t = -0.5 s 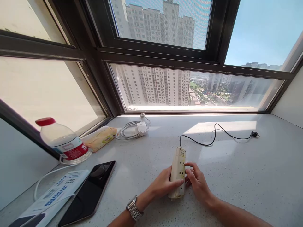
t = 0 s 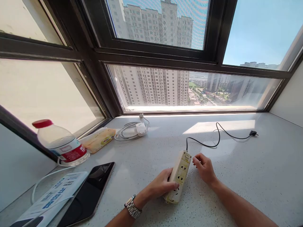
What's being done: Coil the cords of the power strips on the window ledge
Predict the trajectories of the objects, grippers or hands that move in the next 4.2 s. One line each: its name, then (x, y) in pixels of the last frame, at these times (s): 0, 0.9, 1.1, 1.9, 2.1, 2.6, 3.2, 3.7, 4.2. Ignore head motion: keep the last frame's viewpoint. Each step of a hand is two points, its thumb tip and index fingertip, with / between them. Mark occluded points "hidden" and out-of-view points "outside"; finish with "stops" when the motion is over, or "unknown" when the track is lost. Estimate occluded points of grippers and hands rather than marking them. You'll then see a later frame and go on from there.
cream power strip with black cord: (178, 177) (175, 176) (174, 171) (171, 187) (171, 191) (173, 191) (177, 200) (173, 202) (177, 210)
left hand: (178, 187)/(182, 179) (172, 184)/(179, 179) (173, 177)/(178, 173) (180, 173)/(179, 181) (180, 176)/(177, 185) (180, 169)/(179, 179) (182, 176)/(180, 189) (178, 188)/(181, 184) (177, 209)/(184, 202)
right hand: (193, 157)/(193, 162) (213, 147)/(213, 146) (208, 147)/(209, 151) (192, 169)/(188, 169) (209, 147)/(207, 147) (220, 146)/(221, 150) (216, 144)/(216, 143) (233, 144)/(234, 144) (231, 140)/(231, 141)

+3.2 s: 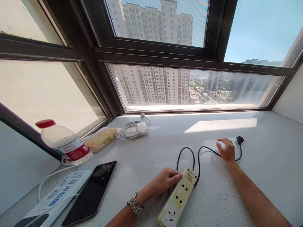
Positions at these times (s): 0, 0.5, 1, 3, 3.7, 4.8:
cream power strip with black cord: (178, 198) (175, 200) (179, 208) (212, 174) (205, 200) (204, 201)
left hand: (184, 174)/(181, 188) (180, 186)/(183, 183) (179, 207)/(186, 200) unknown
right hand: (217, 142)/(217, 142) (235, 143)/(235, 142) (232, 139)/(233, 140) (215, 149)/(217, 151) (206, 166)/(206, 169) (216, 146)/(214, 153)

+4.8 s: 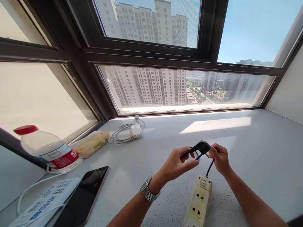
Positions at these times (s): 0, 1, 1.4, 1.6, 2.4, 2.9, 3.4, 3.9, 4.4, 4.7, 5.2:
cream power strip with black cord: (199, 203) (199, 187) (197, 191) (196, 193) (203, 190) (211, 203) (208, 201) (206, 201) (205, 190) (210, 169) (219, 160)
left hand: (199, 160)/(192, 161) (180, 138)/(181, 144) (193, 161)/(191, 156) (196, 161)/(190, 163) (165, 133)/(158, 136) (161, 133)/(155, 135) (170, 142)/(176, 133) (174, 154)/(181, 149) (175, 140)/(174, 139) (157, 136)/(158, 141) unknown
right hand: (210, 147)/(209, 153) (220, 137)/(218, 144) (222, 138)/(219, 148) (223, 140)/(219, 149) (202, 151)/(205, 152) (200, 147)/(195, 156) (204, 142)/(203, 153) (201, 146)/(200, 154) (207, 143)/(205, 147) (222, 138)/(221, 141) (228, 136)/(227, 138)

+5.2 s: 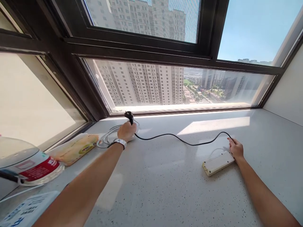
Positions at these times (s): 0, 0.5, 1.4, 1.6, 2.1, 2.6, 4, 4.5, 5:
cream power strip with black cord: (219, 163) (217, 165) (224, 172) (229, 173) (256, 192) hidden (238, 136) (232, 138) (219, 146)
white power strip with grey cord: (129, 131) (130, 129) (176, 136) (169, 138) (258, 174) (251, 179) hidden (266, 196) (258, 199)
right hand: (228, 138)/(227, 139) (227, 137)/(224, 138) (177, 145)/(180, 151) (180, 149)/(187, 153) (229, 139)/(237, 141) (231, 119)/(239, 123) (204, 132)/(194, 142) (176, 156)/(181, 161) (180, 172)/(183, 154)

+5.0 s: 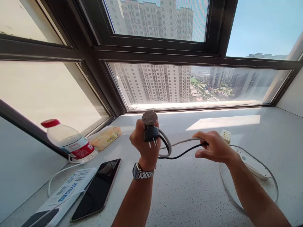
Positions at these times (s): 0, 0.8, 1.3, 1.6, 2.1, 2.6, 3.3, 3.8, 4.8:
cream power strip with black cord: (225, 137) (224, 136) (220, 137) (221, 137) (222, 136) (222, 137) hidden hidden (219, 146)
left hand: (158, 121)/(150, 128) (173, 120)/(172, 127) (198, 141)/(185, 145) (199, 144)/(196, 140) (197, 137)/(195, 154) (195, 142)/(197, 137) (194, 152)/(190, 152) (191, 161)/(196, 154) (180, 162)/(181, 151)
right hand: (190, 156)/(193, 144) (194, 141)/(192, 141) (194, 156)/(189, 155) (195, 162)/(190, 158) (191, 146)/(189, 135) (193, 138)/(193, 137) (194, 141)/(204, 150) (196, 142)/(208, 150) (190, 162)/(192, 167)

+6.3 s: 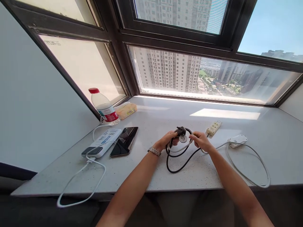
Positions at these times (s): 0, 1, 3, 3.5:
cream power strip with black cord: (214, 129) (215, 127) hidden (145, 107)
white power strip with grey cord: (237, 141) (237, 141) hidden (168, 104)
left hand: (180, 133)/(175, 138) (182, 132)/(177, 132) unknown
right hand: (189, 136)/(191, 140) (187, 135)/(185, 132) (185, 115)/(183, 116) (197, 136)/(202, 144)

